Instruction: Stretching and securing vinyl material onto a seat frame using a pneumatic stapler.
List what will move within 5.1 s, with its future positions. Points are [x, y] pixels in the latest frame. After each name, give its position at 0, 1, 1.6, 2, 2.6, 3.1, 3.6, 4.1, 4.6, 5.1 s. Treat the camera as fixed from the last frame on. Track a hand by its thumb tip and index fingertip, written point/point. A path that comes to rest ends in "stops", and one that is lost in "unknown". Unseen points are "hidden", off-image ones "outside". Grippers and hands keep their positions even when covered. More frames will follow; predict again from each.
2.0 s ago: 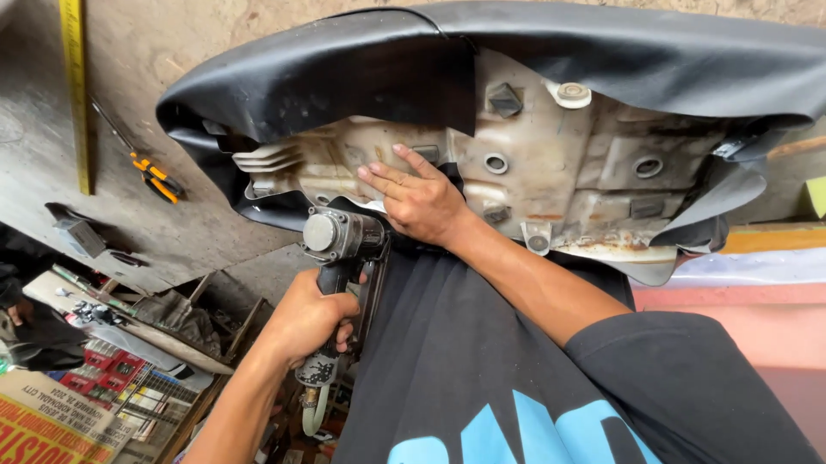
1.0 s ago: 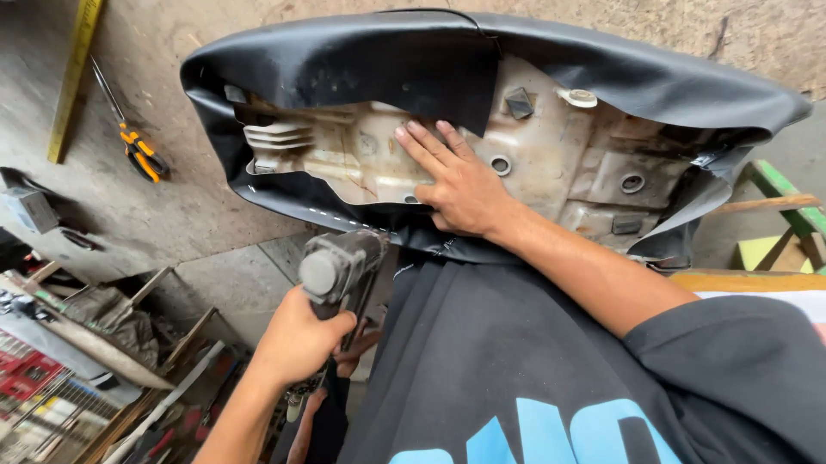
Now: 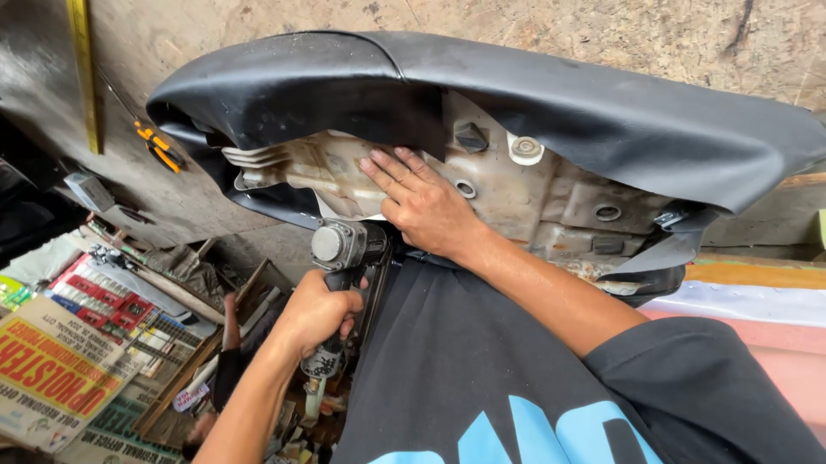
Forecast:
motorcycle seat with black vinyl cover: [478, 157] [478, 153] [476, 151] [474, 151] [473, 154] [463, 165] [447, 162] [468, 149] [463, 152] [390, 183]
pneumatic stapler with air hose: [341, 289] [365, 296] [356, 299] [357, 296] [366, 293] [304, 340] [291, 316] [287, 281] [281, 275] [257, 299]
left hand: [366, 301]/[358, 315] [389, 312]/[380, 335] [378, 316]/[372, 336] [382, 308]/[376, 321] [394, 312]/[384, 322] [319, 364]/[332, 329] [305, 333]/[289, 349] [290, 301]/[314, 281] [290, 295]/[295, 286] [259, 314]/[249, 332]
right hand: [380, 206]/[390, 203] [380, 202]/[390, 200] [379, 200]/[389, 198] [379, 201]/[389, 198] [379, 204]/[391, 200] [361, 224]/[382, 194] [329, 219]/[354, 205] [329, 205]/[354, 204] [326, 199]/[352, 206] [283, 240]/[277, 193]

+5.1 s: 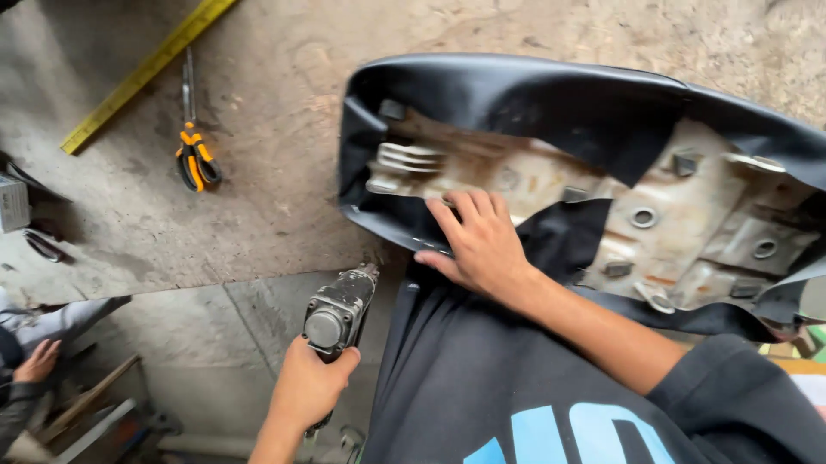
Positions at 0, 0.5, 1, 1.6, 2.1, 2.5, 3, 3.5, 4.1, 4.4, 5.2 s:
motorcycle seat with black vinyl cover: [607, 193] [530, 215] [480, 205] [524, 192] [619, 206] [611, 203] [597, 199] [600, 183] [601, 161] [608, 161] [620, 155]
pneumatic stapler with air hose: [336, 338] [278, 224] [297, 216] [297, 214] [298, 307] [323, 267] [329, 248] [342, 252] [343, 251] [355, 250] [374, 250]
left hand: [351, 353]/[337, 377] [299, 243]/[260, 223] [376, 233]/[354, 207] [337, 222]/[280, 203] [316, 320]/[306, 346] [339, 288]/[337, 301] [357, 266]/[351, 275] [370, 268]/[364, 277] [365, 272]/[360, 279] [373, 269]/[367, 280] [388, 271]/[380, 281]
right hand: [416, 258]/[433, 202] [388, 216]/[425, 204] [405, 194]/[430, 189] [388, 197]/[422, 190] [385, 217]/[407, 211] [377, 214]/[398, 206] [378, 217]/[394, 207] [384, 217]/[398, 200] [406, 219]/[406, 201] [406, 214]/[410, 205] [407, 192]/[408, 194]

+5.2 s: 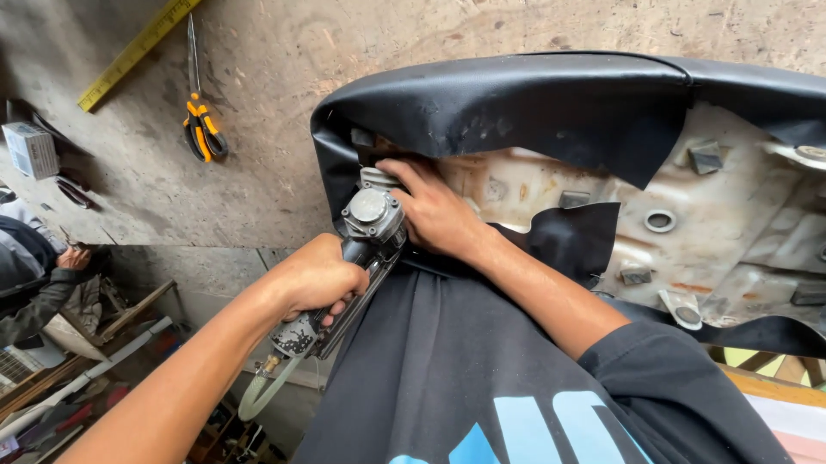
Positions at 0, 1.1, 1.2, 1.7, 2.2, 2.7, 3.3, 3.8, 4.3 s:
motorcycle seat with black vinyl cover: [626, 191] [534, 223] [588, 176] [539, 217] [546, 249] [549, 110] [527, 125] [542, 90] [536, 108]
pneumatic stapler with air hose: [355, 260] [260, 213] [260, 203] [280, 193] stops
left hand: [364, 286]/[355, 295] [260, 233]/[237, 212] [264, 224]/[240, 200] [368, 246]/[359, 225] [366, 229]/[375, 227] [374, 199]/[395, 211] [377, 223]/[382, 188] [406, 242]/[398, 228] [390, 239]/[383, 229]
right hand: [393, 204]/[396, 203] [528, 271]/[540, 272] [620, 288]/[638, 302] [663, 339]/[654, 271] outside [613, 266]/[571, 218] [552, 281]/[538, 246] [514, 279]/[527, 269] [525, 294]/[511, 275]

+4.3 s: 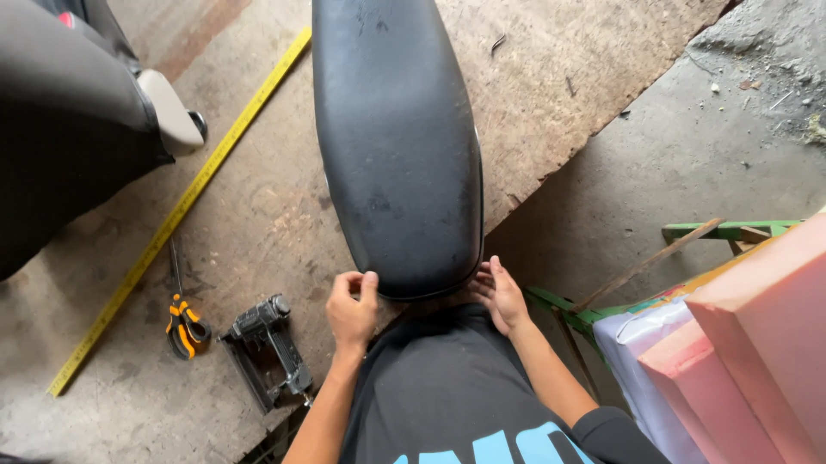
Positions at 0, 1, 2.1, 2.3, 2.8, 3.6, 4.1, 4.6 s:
motorcycle seat with black vinyl cover: [396, 129] [318, 164] [288, 132] [285, 139] [308, 124] [291, 137] [311, 157] [390, 141]
left hand: [370, 272]/[363, 275] [388, 261]/[343, 218] [399, 222]/[401, 182] [392, 209]/[395, 182] [468, 273]/[470, 227] [389, 207]/[379, 167] [295, 194]/[284, 172] [353, 248]/[388, 224]
right hand: [494, 257]/[481, 266] [450, 219]/[475, 240] [407, 175]/[421, 206] [404, 196]/[416, 220] [425, 167]/[432, 202] [401, 189]/[405, 217] [398, 191]/[389, 209] [406, 181]/[416, 204]

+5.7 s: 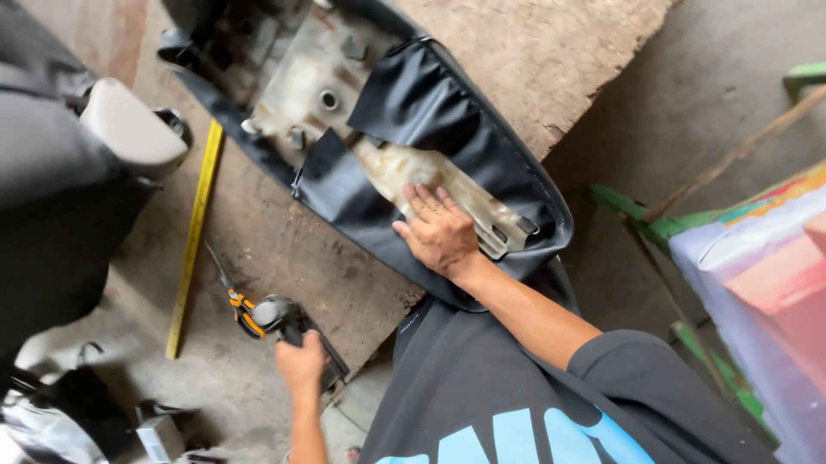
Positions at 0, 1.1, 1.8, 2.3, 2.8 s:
pneumatic stapler with air hose: [299, 340] [392, 250] [391, 260] [367, 268] [252, 211]
left hand: [319, 330]/[302, 336] [385, 277]/[375, 283] [388, 295]/[379, 299] [372, 301]/[356, 302] [261, 246]/[244, 247]
right hand: [391, 220]/[411, 217] [401, 220]/[403, 214] [404, 216]/[409, 217] [391, 227]/[408, 210] [330, 205]/[360, 188]

